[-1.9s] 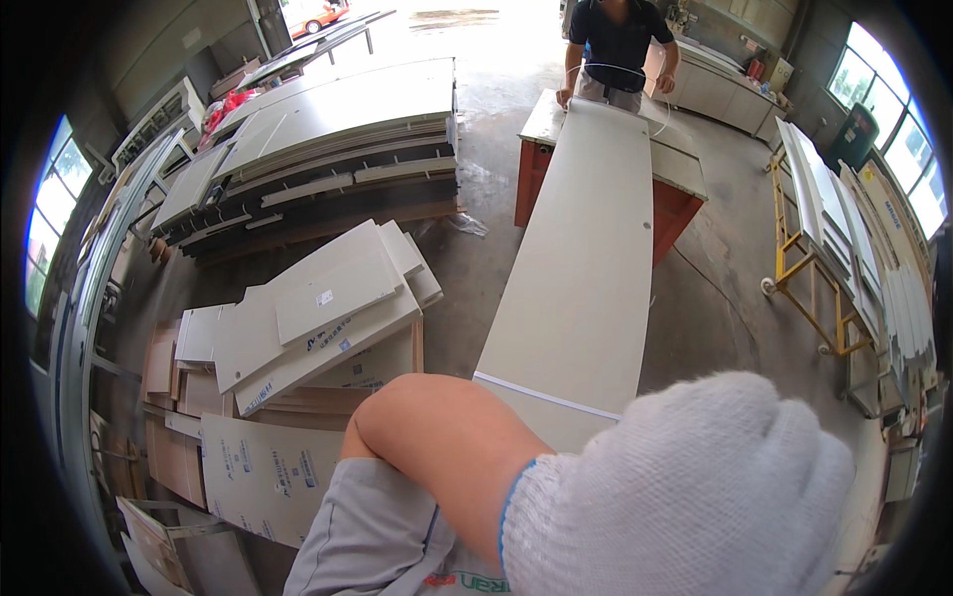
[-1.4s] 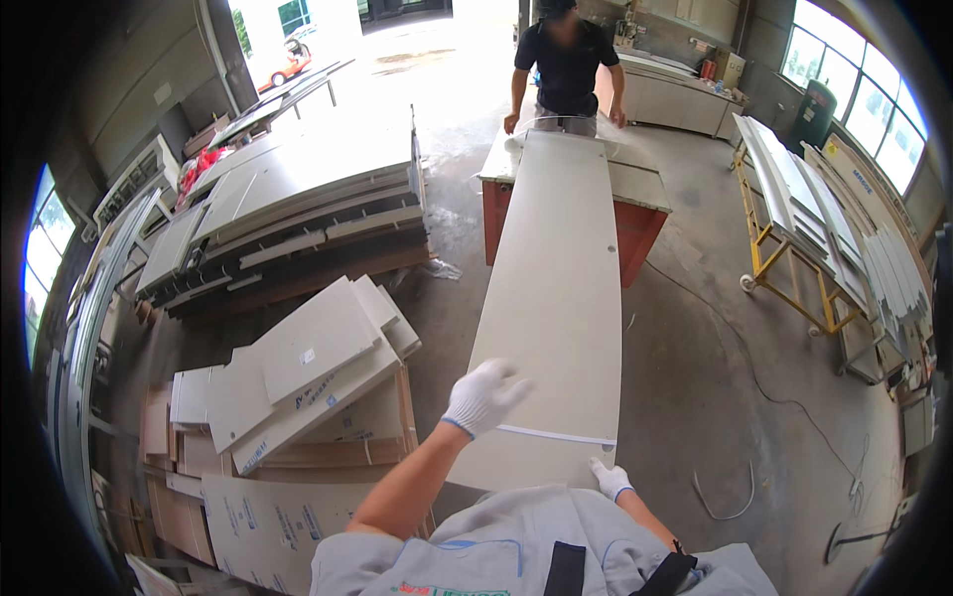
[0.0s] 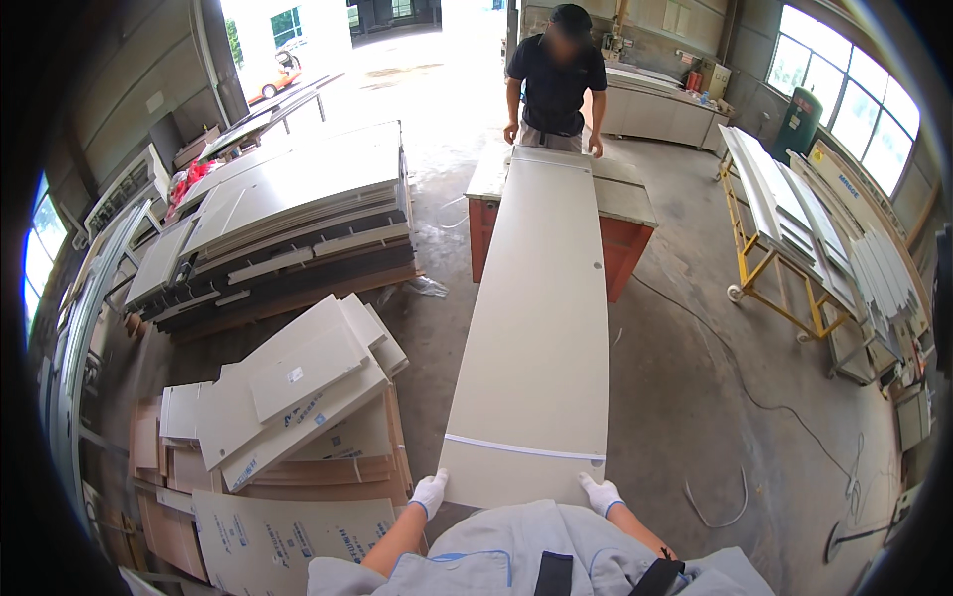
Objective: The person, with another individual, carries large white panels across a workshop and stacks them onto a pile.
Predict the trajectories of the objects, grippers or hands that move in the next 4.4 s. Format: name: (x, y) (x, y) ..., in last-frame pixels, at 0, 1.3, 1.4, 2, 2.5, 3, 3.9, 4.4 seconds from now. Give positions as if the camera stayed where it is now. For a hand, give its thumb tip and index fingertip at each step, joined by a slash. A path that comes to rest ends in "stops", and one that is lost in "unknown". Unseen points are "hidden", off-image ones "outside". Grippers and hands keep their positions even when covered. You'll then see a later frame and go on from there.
long white panel bundle: (539, 298) (542, 282) (543, 259) (483, 209) (417, 157) (367, 149) (296, 165) (274, 174)
left hand: (443, 471)/(441, 481) (441, 470)/(445, 496) (454, 454)/(453, 478) (399, 306)/(405, 308) (380, 219)/(381, 226) (320, 211)/(323, 215) (236, 228)/(237, 236) (204, 230)/(204, 239)
right hand: (581, 476)/(596, 487) (583, 472)/(589, 484) (590, 454)/(595, 466) (510, 312)/(531, 343) (416, 212)/(413, 228) (343, 202)/(343, 212) (247, 214)/(251, 218) (251, 229)/(259, 214)

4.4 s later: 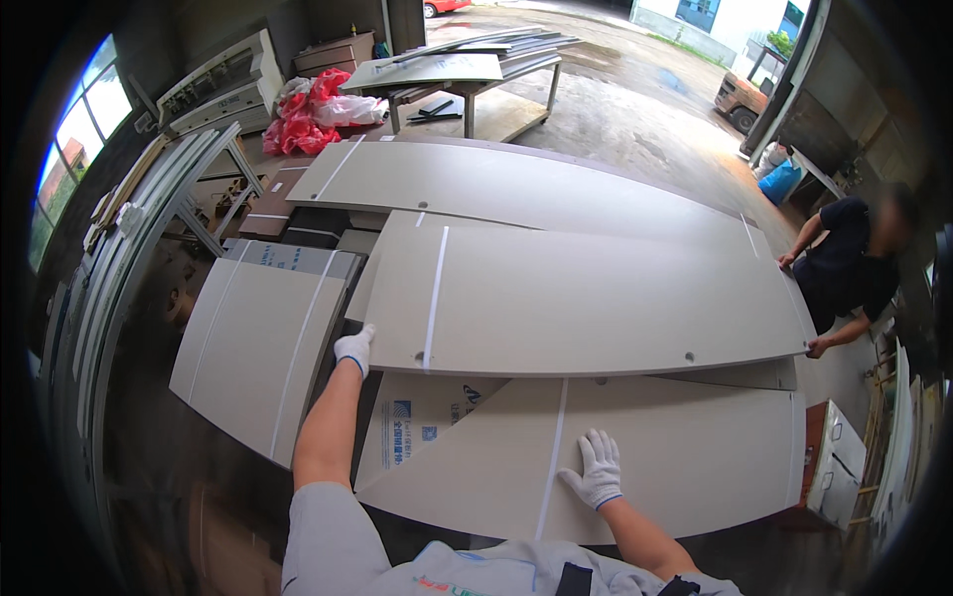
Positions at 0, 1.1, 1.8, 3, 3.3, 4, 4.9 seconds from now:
long white panel bundle: (596, 295) (655, 314) (767, 383) stops
left hand: (372, 327)/(364, 338) (435, 318)/(409, 310) (613, 419)/(604, 400) (777, 544)/(773, 538) (793, 538)/(788, 534) (843, 522)/(839, 521) (880, 487)/(876, 485)
right hand: (564, 472)/(586, 438) (556, 473)/(578, 441) (702, 583)/(704, 583) outside outside outside (883, 500)/(877, 506)

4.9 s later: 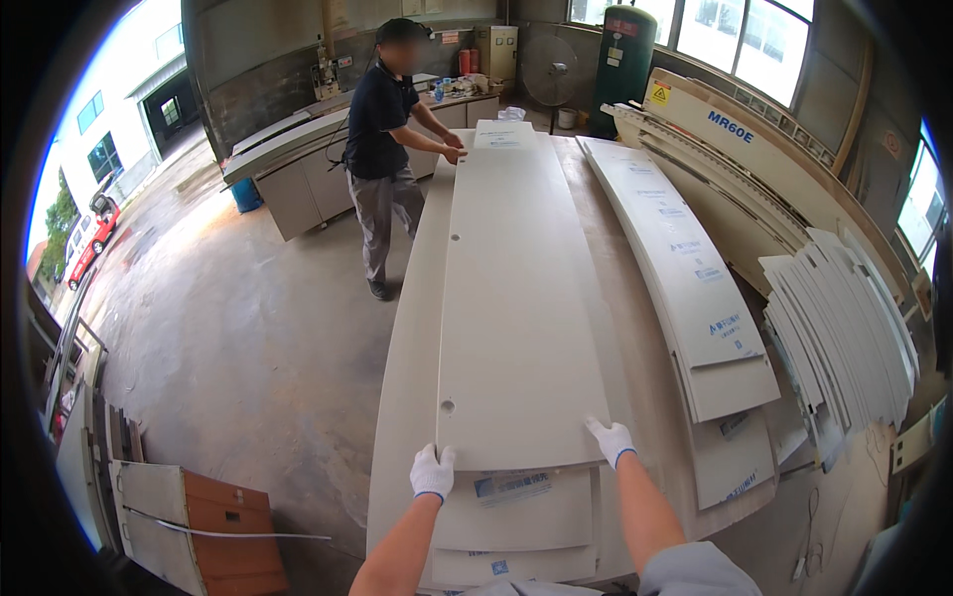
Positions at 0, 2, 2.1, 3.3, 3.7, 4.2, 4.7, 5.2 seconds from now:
long white panel bundle: (515, 283) (171, 478) (166, 481) (121, 452) stops
white plastic strap: (238, 533) (238, 533) (238, 533) (238, 533) (246, 535) (121, 509) (123, 499) (146, 502)
left hand: (451, 451)/(436, 449) (199, 574)/(213, 580) (191, 575)/(203, 581) (154, 547)/(161, 548) (143, 549)/(147, 549) (115, 513)/(113, 509) (108, 494)/(108, 489) (128, 494)/(130, 491)
right hand: (589, 421)/(609, 429) (226, 570)/(242, 576) (220, 569)/(237, 575) (178, 536)/(190, 544) (250, 528)/(263, 532) (124, 505)/(121, 499) (138, 504)/(136, 496) (162, 523)/(165, 519)

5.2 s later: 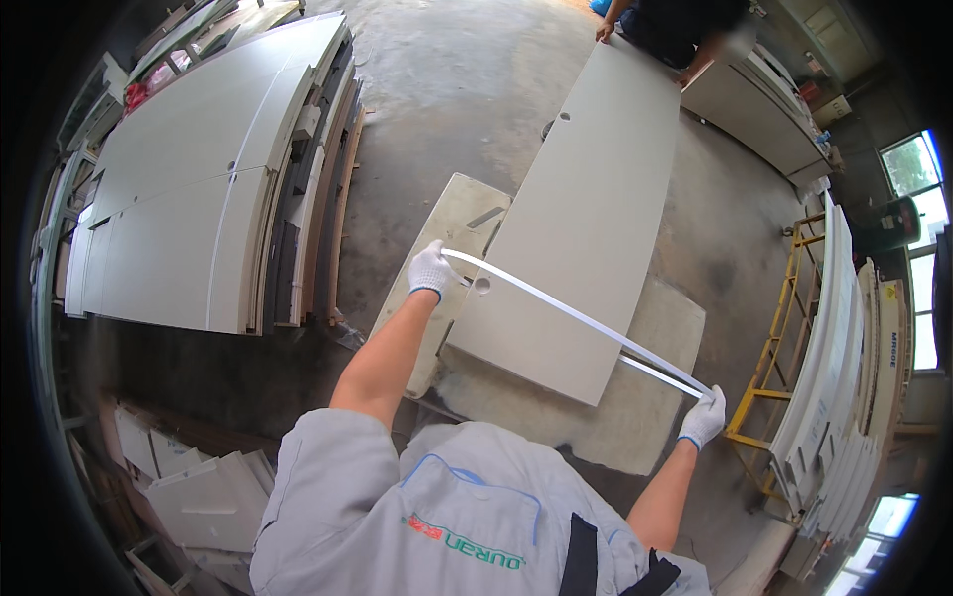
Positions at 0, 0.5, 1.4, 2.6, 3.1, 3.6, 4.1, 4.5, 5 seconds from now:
long white panel bundle: (588, 216) (584, 210) (575, 206) (585, 196) (609, 200) (594, 241) (547, 350) (492, 460) (452, 534)
white plastic strap: (573, 313) (535, 323) (543, 312) (540, 319) (550, 317) (551, 378) (497, 484) (450, 550) outside
left hand: (441, 252)/(443, 245) (474, 326)/(465, 317) (469, 332)/(468, 320) (459, 337)/(450, 324) (483, 304)/(461, 305) (497, 380)/(468, 377) (445, 482)/(427, 472) (395, 540)/(378, 528) (367, 580)/(353, 567)
right hand: (711, 393)/(717, 387) (589, 382)/(601, 398) (590, 376)/(607, 388) (575, 383)/(588, 386) (581, 380)/(589, 389) (592, 418)/(599, 431) (557, 489)/(559, 496) (506, 552)/(516, 551) outside

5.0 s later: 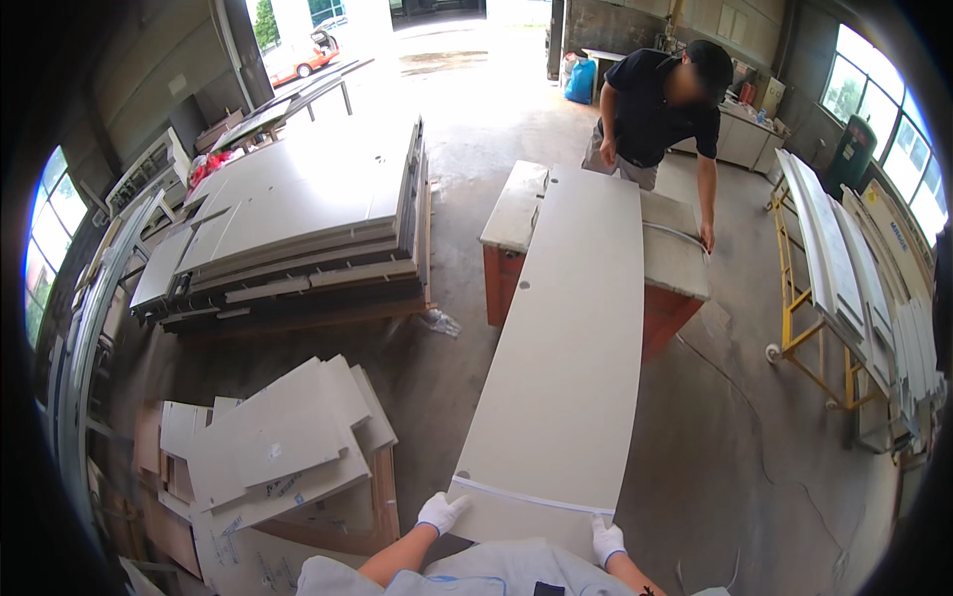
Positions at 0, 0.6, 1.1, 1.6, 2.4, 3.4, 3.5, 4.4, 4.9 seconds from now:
long white panel bundle: (569, 343) (556, 366) (561, 366) stops
white plastic strap: (533, 498) (515, 518) (525, 515) (524, 515) (523, 517) (521, 516) (522, 515) (524, 519) (517, 523)
left hand: (468, 502)/(448, 503) (449, 503)/(440, 507) (449, 481)/(446, 490) (448, 481)/(443, 490) (449, 482)/(442, 493) (446, 490)/(440, 501) (446, 491)/(438, 502) (459, 517)/(448, 527) (459, 520)/(445, 531)
right hand: (594, 515)/(608, 526) (579, 533)/(590, 545) (576, 529)/(583, 541) (574, 530)/(581, 541) (575, 531)/(583, 542) (579, 532)/(584, 543) (579, 532)/(584, 545) (592, 538)/(592, 551) (578, 543)/(579, 552)

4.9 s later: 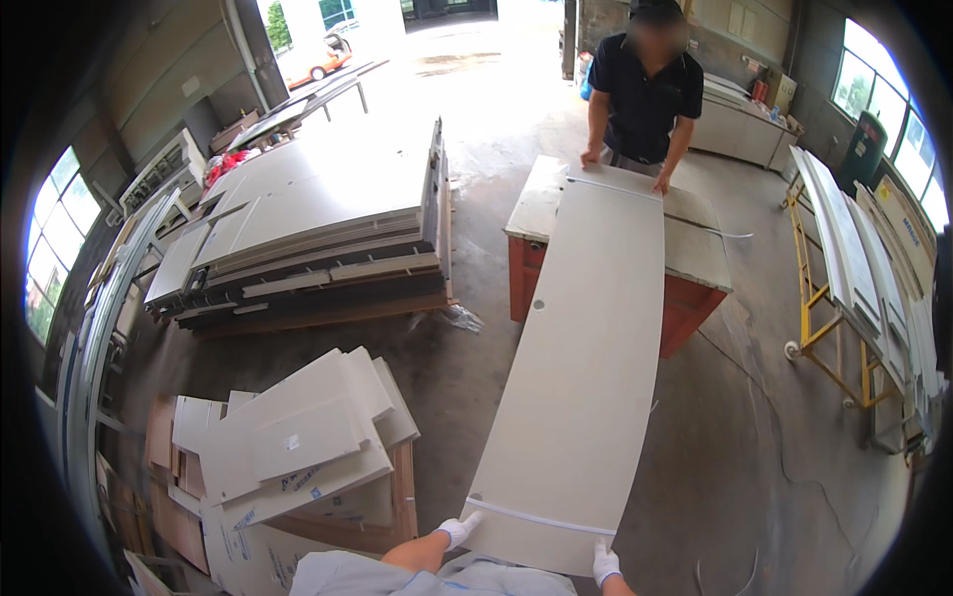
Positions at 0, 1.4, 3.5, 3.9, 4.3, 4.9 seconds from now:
long white panel bundle: (588, 358) (467, 180) (330, 186) (346, 178) (341, 165) (341, 165)
white plastic strap: (541, 519) (375, 202) (247, 199) (247, 196) (241, 186) (241, 186)
left hand: (480, 516)/(465, 528) (382, 246)/(384, 249) (231, 228)/(231, 232) (237, 218)/(240, 224) (280, 218)/(275, 211) (377, 203)/(376, 191)
right hand: (601, 539)/(601, 549) (420, 238)/(409, 264) (249, 224)/(251, 228) (285, 266)/(285, 271) (310, 303)/(313, 308) (435, 393)/(429, 400)

